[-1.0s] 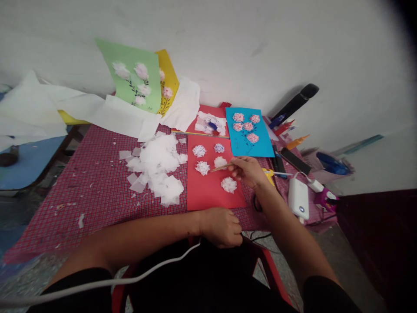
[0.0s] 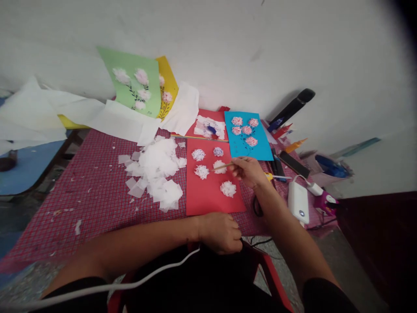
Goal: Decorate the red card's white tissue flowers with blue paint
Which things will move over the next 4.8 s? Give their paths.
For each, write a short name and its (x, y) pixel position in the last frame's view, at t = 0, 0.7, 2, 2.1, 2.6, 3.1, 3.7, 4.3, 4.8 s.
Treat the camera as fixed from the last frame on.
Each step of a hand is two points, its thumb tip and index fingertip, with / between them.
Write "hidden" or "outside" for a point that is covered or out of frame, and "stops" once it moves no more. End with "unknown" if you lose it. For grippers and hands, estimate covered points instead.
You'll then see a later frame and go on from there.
thin wooden paintbrush: (224, 166) (223, 130) (223, 172) (220, 172) (219, 175) (221, 175) (217, 180) (221, 180) (222, 179)
right hand: (232, 159)/(233, 163) (226, 129)/(225, 132) (227, 175)/(223, 172) (223, 176)/(219, 173) (222, 178)/(216, 177) (224, 178)/(218, 177) (221, 183)/(213, 182) (228, 186)/(223, 185) (229, 186)/(223, 183)

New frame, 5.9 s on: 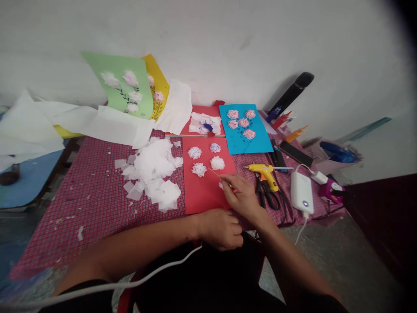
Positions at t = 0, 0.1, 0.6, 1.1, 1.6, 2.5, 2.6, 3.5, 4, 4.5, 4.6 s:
thin wooden paintbrush: (219, 177) (218, 177) (217, 180) (216, 182) (220, 176) (214, 175) (212, 175) (210, 179) (209, 177) (213, 172) (216, 167)
right hand: (225, 183)/(218, 179) (223, 183)/(216, 177) (224, 188)/(216, 182) (223, 189)/(216, 185) (224, 179)/(221, 176) (221, 180)/(217, 176) (217, 181)/(211, 178) (216, 185)/(208, 182) (213, 182)/(207, 178) (219, 177)/(214, 174) (222, 172)/(217, 168)

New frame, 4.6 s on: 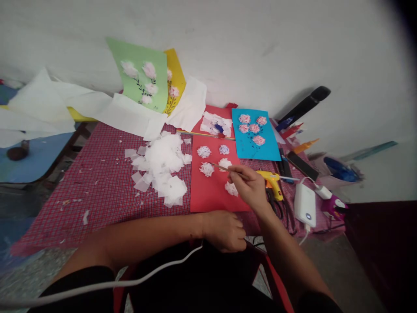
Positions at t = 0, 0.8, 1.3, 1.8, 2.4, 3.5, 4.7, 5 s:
thin wooden paintbrush: (226, 169) (230, 128) (231, 130) (245, 150) (233, 164) stops
left hand: (240, 248)/(234, 243) (239, 246)/(233, 242) (239, 246)/(232, 242) (242, 248)/(231, 242) (242, 240)/(235, 238) (209, 206)/(211, 201) stops
right hand: (232, 174)/(227, 170) (233, 130)/(230, 131) (235, 129)/(232, 132) (256, 150)/(253, 148) (241, 161)/(243, 155) (238, 165)/(238, 162) (235, 168)/(234, 166) (236, 168)/(234, 164)

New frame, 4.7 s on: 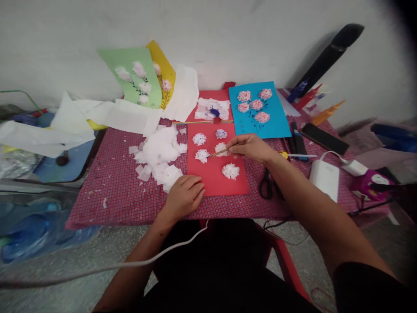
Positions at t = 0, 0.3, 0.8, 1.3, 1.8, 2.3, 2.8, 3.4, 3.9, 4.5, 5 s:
thin wooden paintbrush: (223, 150) (223, 149) (225, 148) (222, 153) (217, 156) (218, 154) (220, 155) (215, 156) (217, 157) (219, 160) (221, 162)
left hand: (202, 190)/(205, 186) (202, 190)/(205, 187) (202, 191)/(206, 187) (195, 163)/(195, 148) stops
right hand: (226, 151)/(227, 149) (226, 150)/(226, 147) (227, 149)/(227, 146) (227, 151)/(226, 149) (221, 157)/(221, 154) (221, 156)/(222, 154) (223, 157)/(224, 154) (220, 157)/(221, 154) (223, 160)/(220, 158) (227, 164)/(223, 164) (224, 165)/(223, 164)

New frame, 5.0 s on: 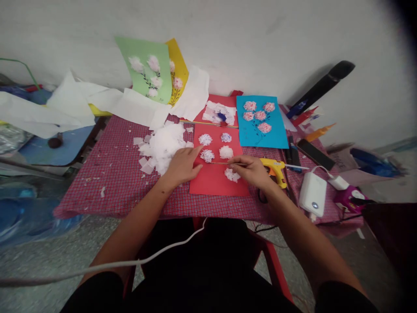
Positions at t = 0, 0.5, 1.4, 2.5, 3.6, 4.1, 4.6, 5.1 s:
thin wooden paintbrush: (226, 163) (228, 162) (235, 116) (241, 118) (223, 157) (223, 157) (224, 160) (222, 156)
right hand: (230, 166)/(228, 165) (232, 165)/(231, 163) (240, 117)/(236, 117) (250, 122)/(250, 121) (229, 161)/(226, 160) (230, 162)/(225, 160) (231, 165)/(226, 164) (230, 160)/(224, 158)

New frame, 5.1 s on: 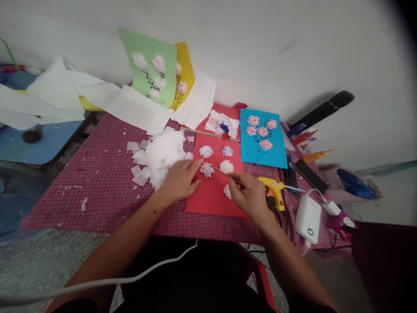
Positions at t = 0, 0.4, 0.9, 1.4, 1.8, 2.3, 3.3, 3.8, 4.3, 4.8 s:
thin wooden paintbrush: (225, 174) (223, 171) (220, 177) (221, 179) (224, 180) (224, 176) (237, 157) (233, 131) (241, 133) (229, 171)
right hand: (232, 180)/(226, 176) (231, 177)/(224, 175) (225, 182)/(219, 180) (229, 185)/(223, 183) (232, 186)/(226, 185) (232, 183)/(227, 181) (243, 162)/(238, 159) (238, 134)/(234, 133) (250, 139)/(246, 136) (239, 174)/(232, 174)

